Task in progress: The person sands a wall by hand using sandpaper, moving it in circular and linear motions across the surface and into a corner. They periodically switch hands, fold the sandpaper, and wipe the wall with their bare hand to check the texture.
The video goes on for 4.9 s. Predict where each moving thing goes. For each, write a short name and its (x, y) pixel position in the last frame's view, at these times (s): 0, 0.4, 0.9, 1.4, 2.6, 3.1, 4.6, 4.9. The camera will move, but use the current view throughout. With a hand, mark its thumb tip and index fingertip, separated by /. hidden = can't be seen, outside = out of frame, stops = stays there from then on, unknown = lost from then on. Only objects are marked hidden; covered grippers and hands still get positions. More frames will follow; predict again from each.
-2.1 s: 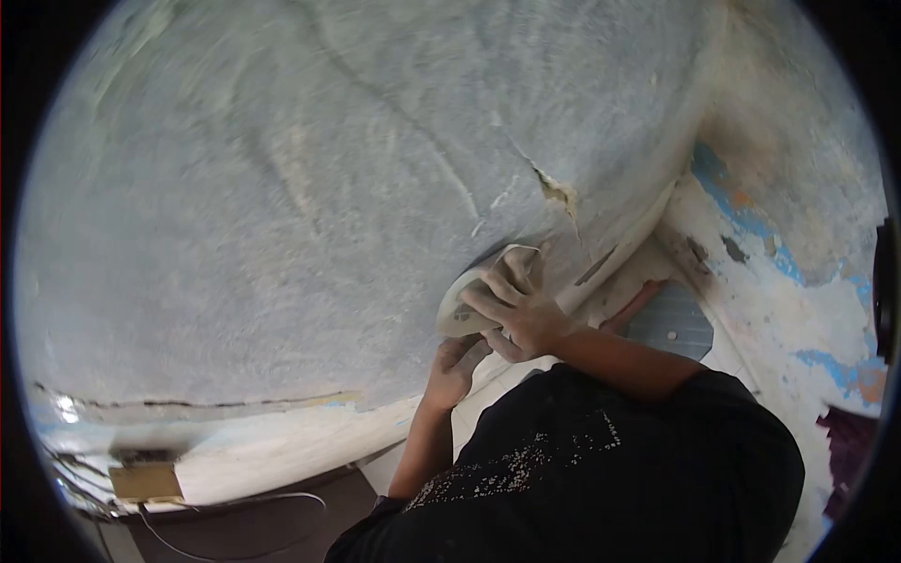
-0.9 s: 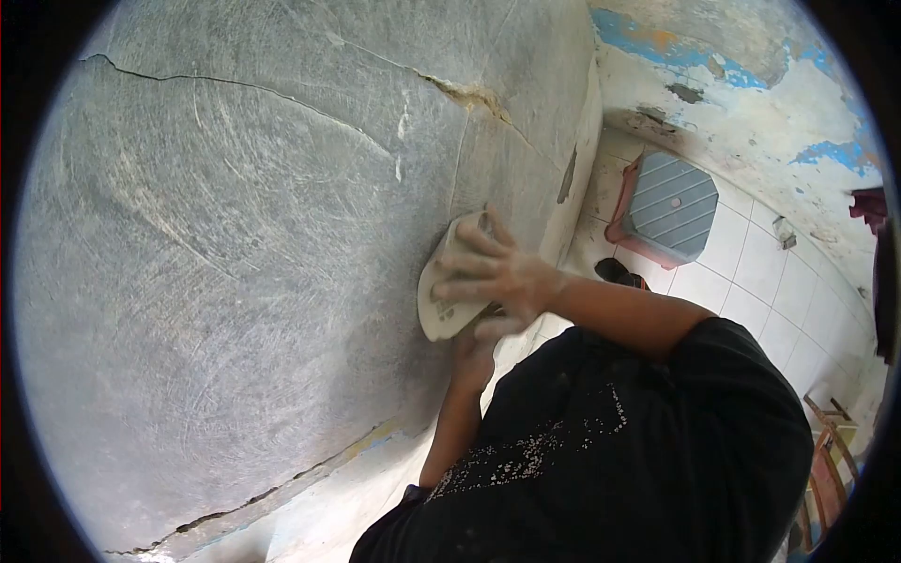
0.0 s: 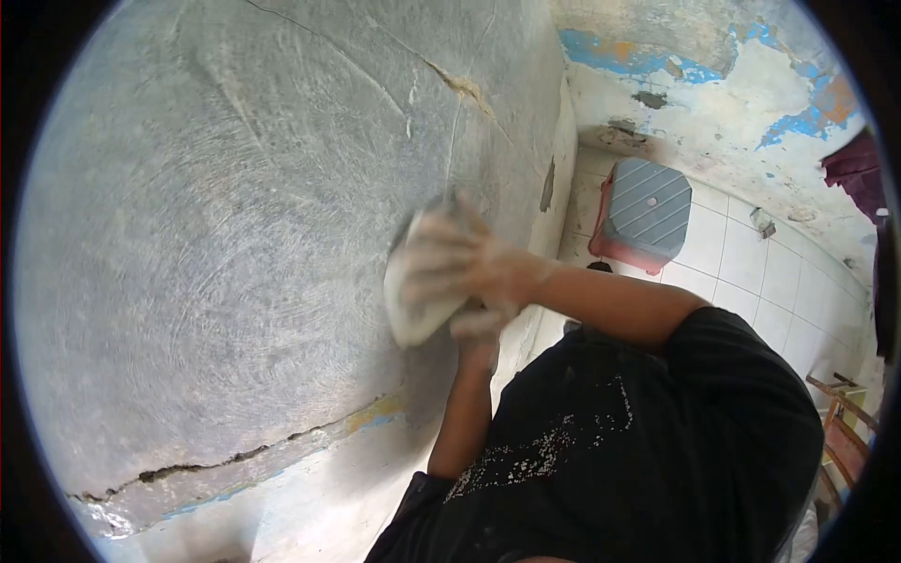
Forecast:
sandpaper sheet: (428, 276) (436, 149) (399, 231) (378, 81) (391, 14) outside outside outside
left hand: (496, 310)/(489, 300) (484, 310)/(483, 292) (479, 295)/(477, 267) (484, 267)/(474, 227) (501, 219)/(490, 182) (508, 193)/(494, 164) (512, 171)/(496, 148) (517, 216)/(502, 181)
right hand: (459, 328)/(412, 273) (430, 282)/(405, 193) (439, 271)/(383, 223) (411, 166)/(370, 83) (436, 53)/(396, 4) (440, 56)/(407, 3) (475, 40)/outside (419, 64)/(382, 8)

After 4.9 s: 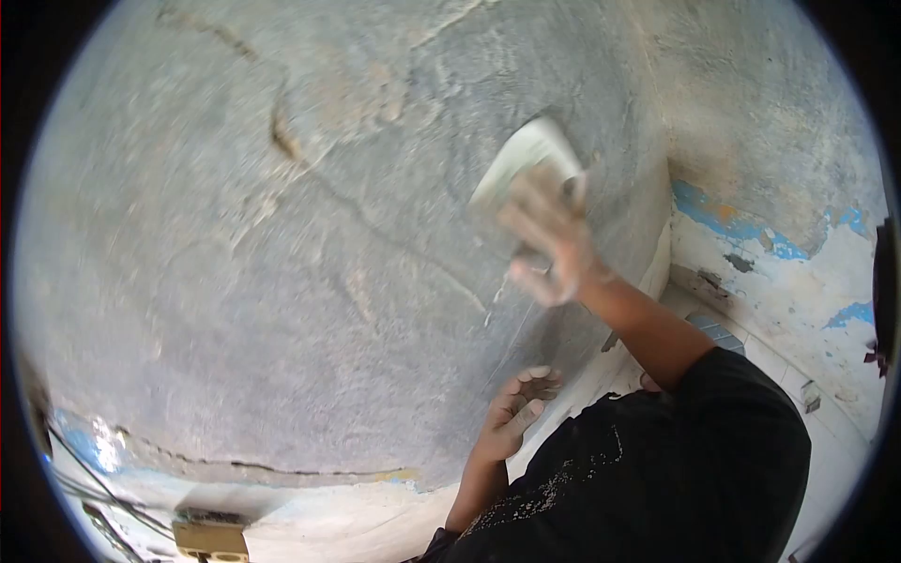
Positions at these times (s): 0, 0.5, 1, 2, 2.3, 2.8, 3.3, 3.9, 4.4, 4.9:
sandpaper sheet: (527, 175) (415, 367) (436, 307) (411, 354) (422, 326) (516, 150) (503, 164) (498, 194) (499, 252) (550, 195)
left hand: (541, 404)/(546, 369) (506, 468)/(516, 437) (453, 486)/(474, 458) (471, 472)/(490, 430) (477, 446)/(492, 404) (505, 419)/(517, 373) (519, 397)/(526, 354) (512, 414)/(523, 374) (511, 440)/(525, 405) (519, 436)/(534, 404)
right hand: (507, 283)/(490, 227) (450, 410)/(409, 357) (432, 412)/(411, 343) (440, 407)/(401, 329) (450, 371)/(413, 297) (480, 250)/(490, 157) (480, 277)/(480, 183) (472, 308)/(471, 222) (479, 327)/(481, 242) (500, 277)/(528, 185)

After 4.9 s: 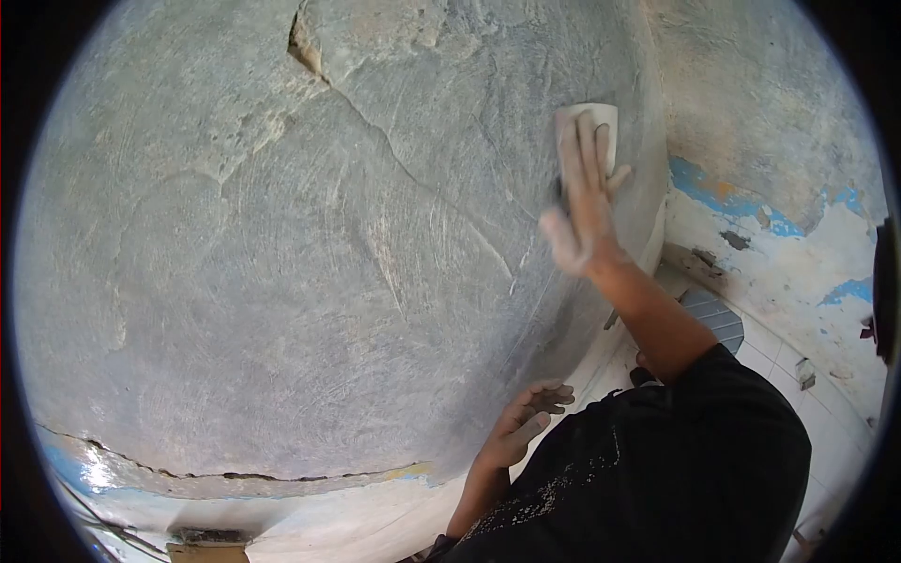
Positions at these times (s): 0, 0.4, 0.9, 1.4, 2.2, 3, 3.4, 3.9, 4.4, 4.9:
sandpaper sheet: (586, 148) (534, 206) (582, 108) (591, 111) (569, 170) (580, 157) (505, 194) (513, 194) (547, 66) (496, 131)
left hand: (548, 417)/(558, 381) (547, 374)/(551, 339) (568, 333)/(570, 301) (587, 308)/(587, 280) (601, 314)/(601, 289) (538, 384)/(549, 352) (496, 421)/(501, 375) (495, 422)/(508, 381) (511, 412)/(517, 353) (545, 366)/(549, 318)
right hand: (534, 235)/(558, 139) (531, 285)/(520, 186) (573, 203)/(558, 122) (580, 202)/(559, 128) (566, 245)/(555, 159) (534, 271)/(546, 149) (485, 309)/(473, 199) (489, 299)/(503, 178) (509, 186)/(500, 76) (517, 202)/(482, 102)

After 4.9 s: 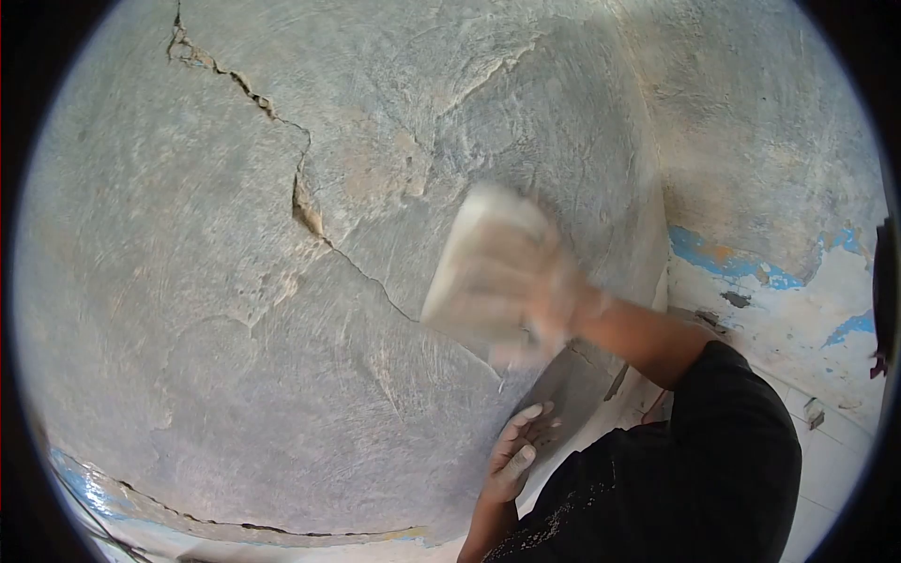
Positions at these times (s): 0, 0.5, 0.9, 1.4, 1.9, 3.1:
sandpaper sheet: (483, 262) (555, 142) (536, 199) (593, 176) (553, 325) (852, 373)
left hand: (529, 452)/(537, 407) (564, 413)/(567, 376) (577, 394)/(576, 362) (585, 401)/(588, 372) (570, 473)/(581, 444) (846, 382)/(838, 366)
right hand: (501, 323)/(470, 236) (537, 228)/(515, 168) (553, 224)/(534, 165) (562, 257)/(556, 216) (552, 368)/(541, 328) (860, 378)/(853, 369)

